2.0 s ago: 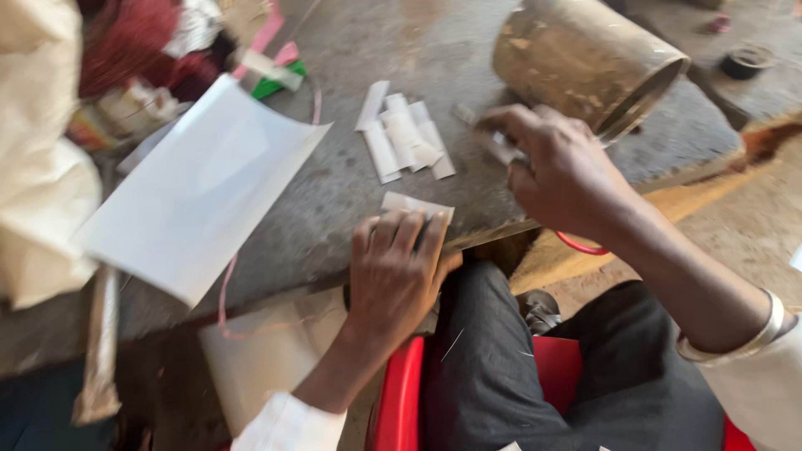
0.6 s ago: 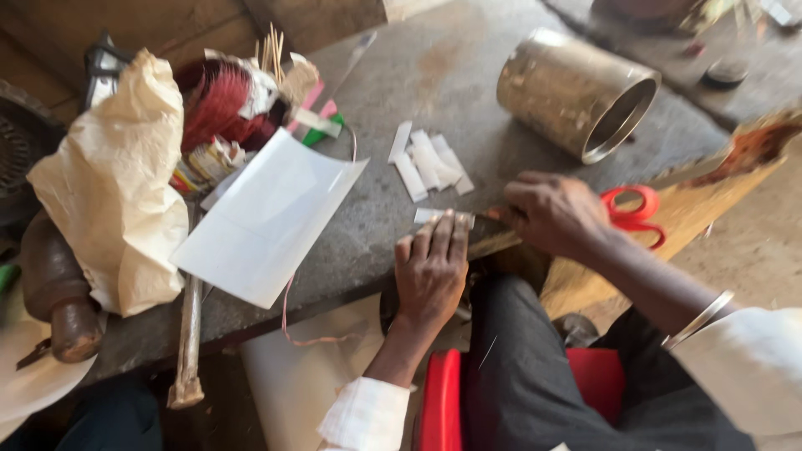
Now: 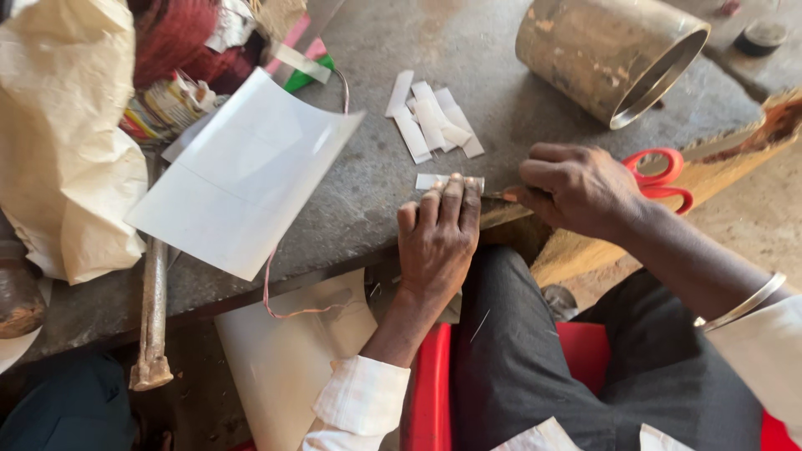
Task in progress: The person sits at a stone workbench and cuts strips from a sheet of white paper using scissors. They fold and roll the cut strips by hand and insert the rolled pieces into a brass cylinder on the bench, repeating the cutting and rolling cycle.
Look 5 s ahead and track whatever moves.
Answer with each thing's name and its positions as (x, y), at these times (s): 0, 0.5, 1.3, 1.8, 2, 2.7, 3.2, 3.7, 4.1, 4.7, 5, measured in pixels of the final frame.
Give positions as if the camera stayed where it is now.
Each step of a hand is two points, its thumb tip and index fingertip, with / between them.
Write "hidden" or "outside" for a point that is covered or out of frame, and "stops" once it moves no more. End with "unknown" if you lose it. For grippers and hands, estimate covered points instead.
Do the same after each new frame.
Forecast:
red-handled scissors: (583, 190) (582, 190) (569, 188) (565, 178) (567, 178) (574, 186) (579, 184) (579, 186) (582, 184) (479, 149) (478, 152)
white paper strip: (450, 184) (450, 183) (452, 201) (451, 182) (439, 181) (444, 178) (442, 175) (444, 175) (444, 176) (466, 264) (478, 289)
left hand: (466, 211)/(469, 179) (465, 211)/(470, 180) (466, 229)/(480, 213) (439, 185)/(436, 188) (442, 183)/(422, 178) (467, 229)/(476, 184) (460, 225)/(474, 180) (459, 225)/(468, 179) (463, 227)/(470, 179) (447, 275)/(440, 275) (483, 292)/(474, 290)
right hand: (509, 194)/(547, 187) (506, 187)/(540, 183) (500, 167)/(542, 170) (510, 149)/(550, 165) (504, 155)/(542, 162) (494, 174)/(541, 169) (496, 176)/(531, 172) (496, 186)/(531, 179) (497, 178)/(530, 173) (407, 166)/(425, 150) (493, 306)/(484, 268)

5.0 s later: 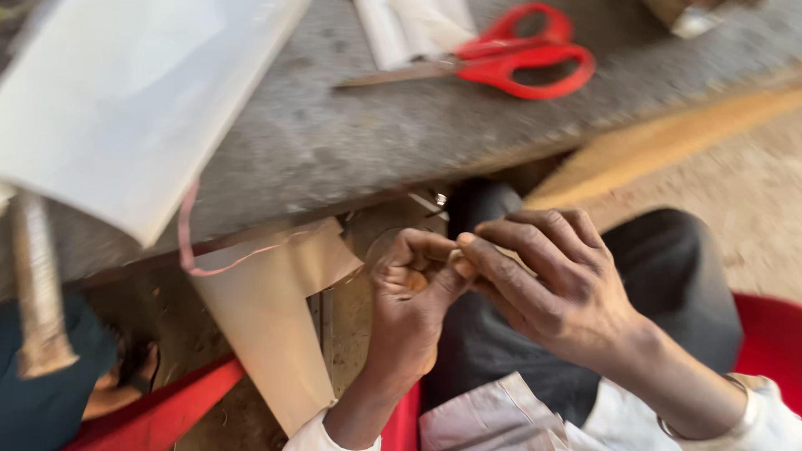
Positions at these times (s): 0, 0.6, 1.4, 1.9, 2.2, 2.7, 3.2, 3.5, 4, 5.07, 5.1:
brass cylinder: (695, 10) (695, 10) (695, 10) outside outside outside outside outside outside outside outside
white paper strip: (459, 257) (604, 274) (685, 179) (692, 58) (719, 58) (714, 53) hidden hidden hidden hidden hidden
left hand: (465, 257)/(454, 253) (600, 273)/(595, 276) (679, 170)/(674, 171) unknown
right hand: (475, 279)/(469, 238) (601, 299)/(622, 260) (679, 201)/(702, 171) (686, 68)/(703, 48) (723, 71)/(741, 47) (709, 68)/(731, 46) outside (719, 6)/outside (714, 9)/outside (699, 6)/outside (701, 1)/outside

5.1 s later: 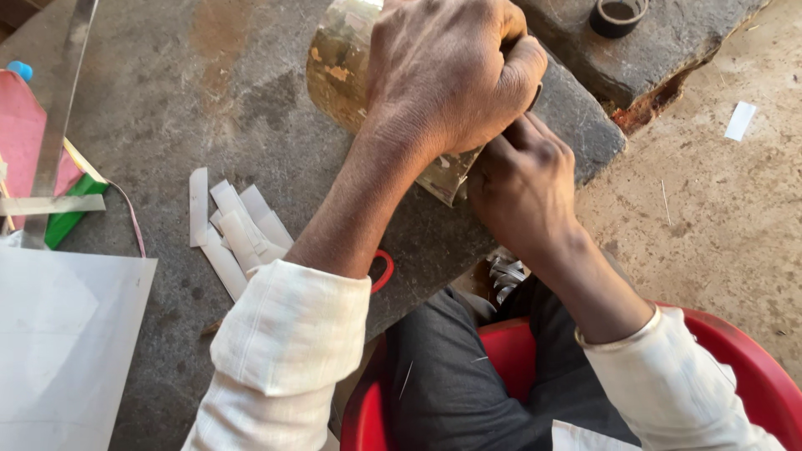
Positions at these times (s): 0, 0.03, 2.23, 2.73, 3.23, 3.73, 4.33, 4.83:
red-handled scissors: (320, 278) (320, 278) (320, 278) (407, 380) (561, 308) (525, 265) (516, 263) (516, 262)
brass cylinder: (414, 94) (414, 94) (418, 98) (418, 98) (422, 100) (403, 119) (414, 111) (414, 110)
left hand: (519, 56)/(501, 68) (520, 54)/(502, 68) (326, 274)/(286, 204) (408, 378)/(410, 363) (576, 40)/(523, 40) (502, 78)/(474, 85) (519, 68)/(481, 88) (523, 67)/(483, 85)

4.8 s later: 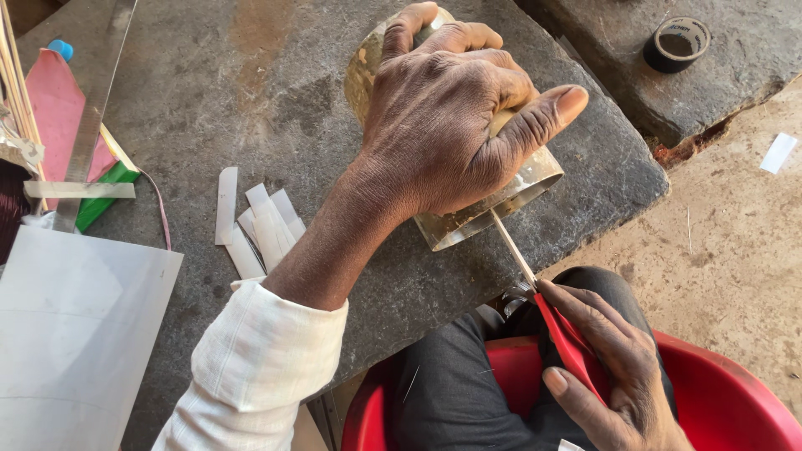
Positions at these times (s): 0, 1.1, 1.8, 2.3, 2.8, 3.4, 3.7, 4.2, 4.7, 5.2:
red-handled scissors: (541, 298) (536, 291) (523, 294) (543, 316) (525, 285) (534, 309) (644, 292) (574, 153) stops
white paper strip: hidden hidden hidden hidden hidden hidden hidden hidden (327, 273) (361, 308)
left hand: (578, 110)/(528, 115) (576, 109)/(527, 115) (575, 101)/(525, 111) (545, 102)/(519, 103) (547, 101)/(519, 103) (525, 104)/(510, 104) (548, 98)/(518, 103) (387, 210)/(371, 159) (387, 366)/(366, 326) (374, 364)/(372, 352)
right hand: (549, 381)/(545, 285) (563, 382)/(542, 274) (526, 382)/(528, 280) (549, 405)/(546, 297) (555, 366)/(531, 269) (567, 401)/(547, 301) (633, 370)/(647, 288) (589, 279)/(620, 221) (642, 367)/(668, 348) (589, 405)/(608, 379)

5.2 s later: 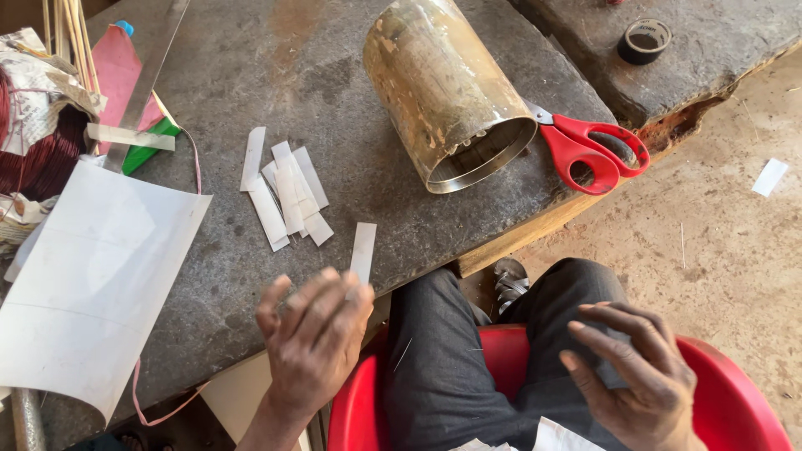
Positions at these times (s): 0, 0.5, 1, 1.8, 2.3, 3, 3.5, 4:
white paper strip: (362, 254) (509, 377) (553, 386) (519, 432) outside outside outside (484, 414)
left hand: (370, 308)/(369, 290) (507, 390)/(505, 364) (543, 353)/(533, 347) (520, 395)/(513, 385) (497, 433)/(496, 423) outside/(496, 444) outside (485, 425)/(478, 410)
right hand: (561, 350)/(577, 322) (508, 390)/(519, 354) (546, 368)/(550, 358) (522, 402)/(529, 392) (505, 443)/(507, 425) (508, 440)/(516, 436) outside (507, 429)/(505, 408)

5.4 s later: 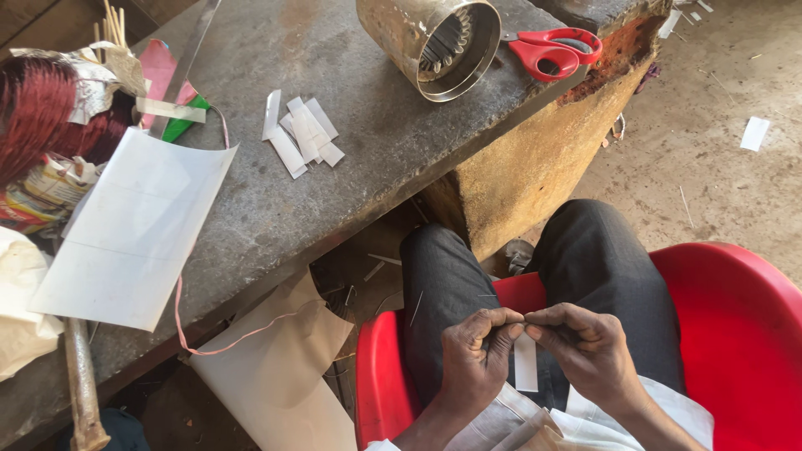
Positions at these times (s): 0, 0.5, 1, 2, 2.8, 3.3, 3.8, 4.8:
red-handled scissors: (518, 39) (518, 39) (518, 39) (524, 43) outside (486, 124) (483, 128) (491, 133)
white paper strip: (525, 358) (524, 347) (523, 338) (398, 167) (379, 164) (379, 163) (379, 173) (377, 171)
left hand: (522, 325)/(518, 319) (513, 319)/(508, 317) (515, 320)/(508, 319) (401, 162)/(395, 156) (403, 200)/(408, 161) (406, 190)/(403, 169) (413, 190)/(405, 177) (400, 190)/(396, 170)
right hand: (532, 333)/(528, 324) (525, 326)/(524, 317) (529, 324)/(524, 319) (506, 37)/(503, 0) outside (435, 151)/(444, 142) (426, 163)/(444, 149) (432, 174)/(454, 162)

